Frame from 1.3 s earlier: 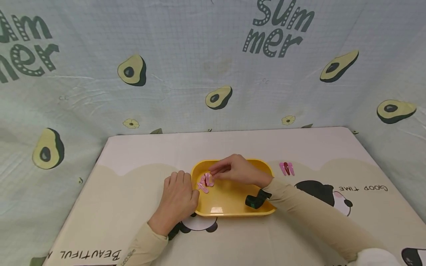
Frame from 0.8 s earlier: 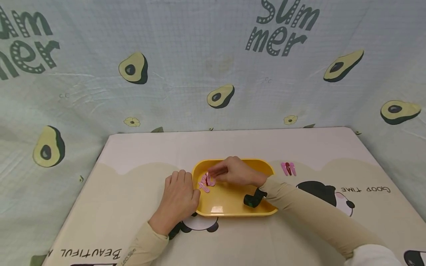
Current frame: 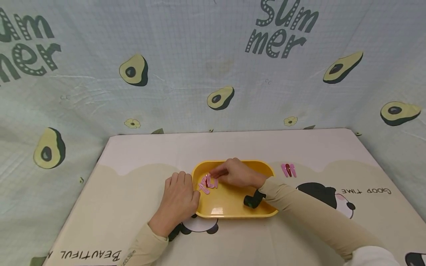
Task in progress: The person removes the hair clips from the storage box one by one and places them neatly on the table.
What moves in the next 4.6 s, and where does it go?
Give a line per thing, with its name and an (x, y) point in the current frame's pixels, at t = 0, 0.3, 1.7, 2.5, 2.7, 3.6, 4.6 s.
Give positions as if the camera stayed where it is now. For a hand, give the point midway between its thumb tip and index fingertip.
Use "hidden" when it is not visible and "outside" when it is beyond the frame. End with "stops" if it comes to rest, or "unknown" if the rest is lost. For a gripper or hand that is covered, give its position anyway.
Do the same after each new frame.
pink snap hair clip: (212, 182) (212, 182) (212, 190) (216, 192) (216, 192) (222, 192) (232, 185)
right hand: (211, 177) (210, 177) (213, 186) (216, 189) (216, 190) (219, 190) (230, 184)

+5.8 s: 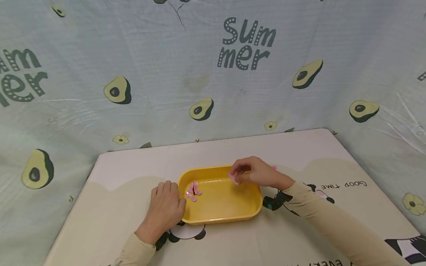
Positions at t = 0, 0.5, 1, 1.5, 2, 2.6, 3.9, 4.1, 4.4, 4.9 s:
pink snap hair clip: (234, 179) (243, 172) (253, 169) (259, 169) (264, 169) (271, 169) (281, 171) stops
right hand: (229, 178) (240, 171) (248, 168) (255, 167) (260, 168) (269, 167) (278, 168) stops

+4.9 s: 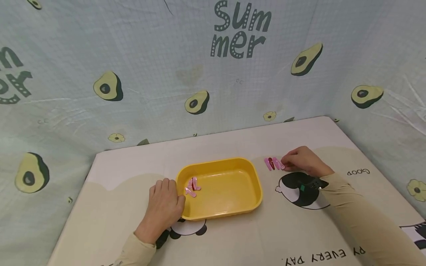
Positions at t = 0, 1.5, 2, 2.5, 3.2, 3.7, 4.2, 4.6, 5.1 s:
right hand: (279, 160) (265, 147) (246, 150) (228, 154) (210, 162) (198, 174) (195, 179) (192, 184) (191, 187)

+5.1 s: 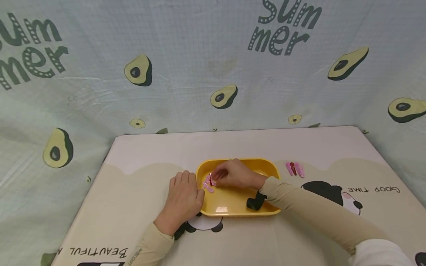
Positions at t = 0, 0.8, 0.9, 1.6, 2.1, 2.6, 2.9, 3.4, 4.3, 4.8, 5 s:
pink snap hair clip: (214, 183) (214, 183) (214, 183) (217, 187) (220, 189) (222, 189) (223, 190) (230, 188) (242, 182) (251, 176) (255, 174)
right hand: (211, 182) (213, 183) (213, 183) (216, 186) (219, 189) (220, 189) (221, 190) (226, 187) (238, 182) (247, 175) (251, 173)

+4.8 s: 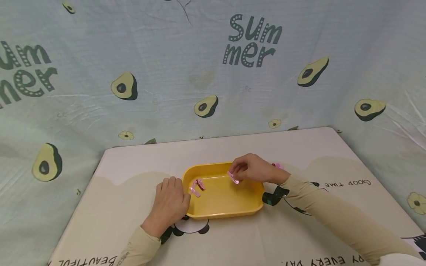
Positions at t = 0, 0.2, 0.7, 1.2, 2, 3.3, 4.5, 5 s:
pink snap hair clip: (234, 177) (238, 176) (247, 171) (258, 167) (274, 164) (287, 168) stops
right hand: (229, 177) (233, 174) (242, 169) (253, 165) (270, 160) (284, 165) stops

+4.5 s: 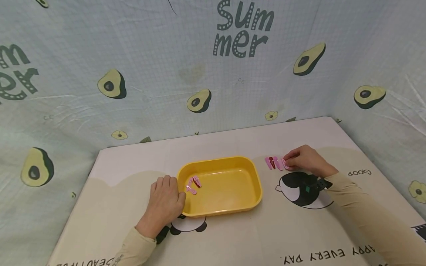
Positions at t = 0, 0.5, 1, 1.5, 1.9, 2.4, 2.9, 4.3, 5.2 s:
right hand: (282, 161) (282, 161) (282, 159) (283, 158) (283, 152) (272, 147) (251, 147) (193, 164) (184, 179)

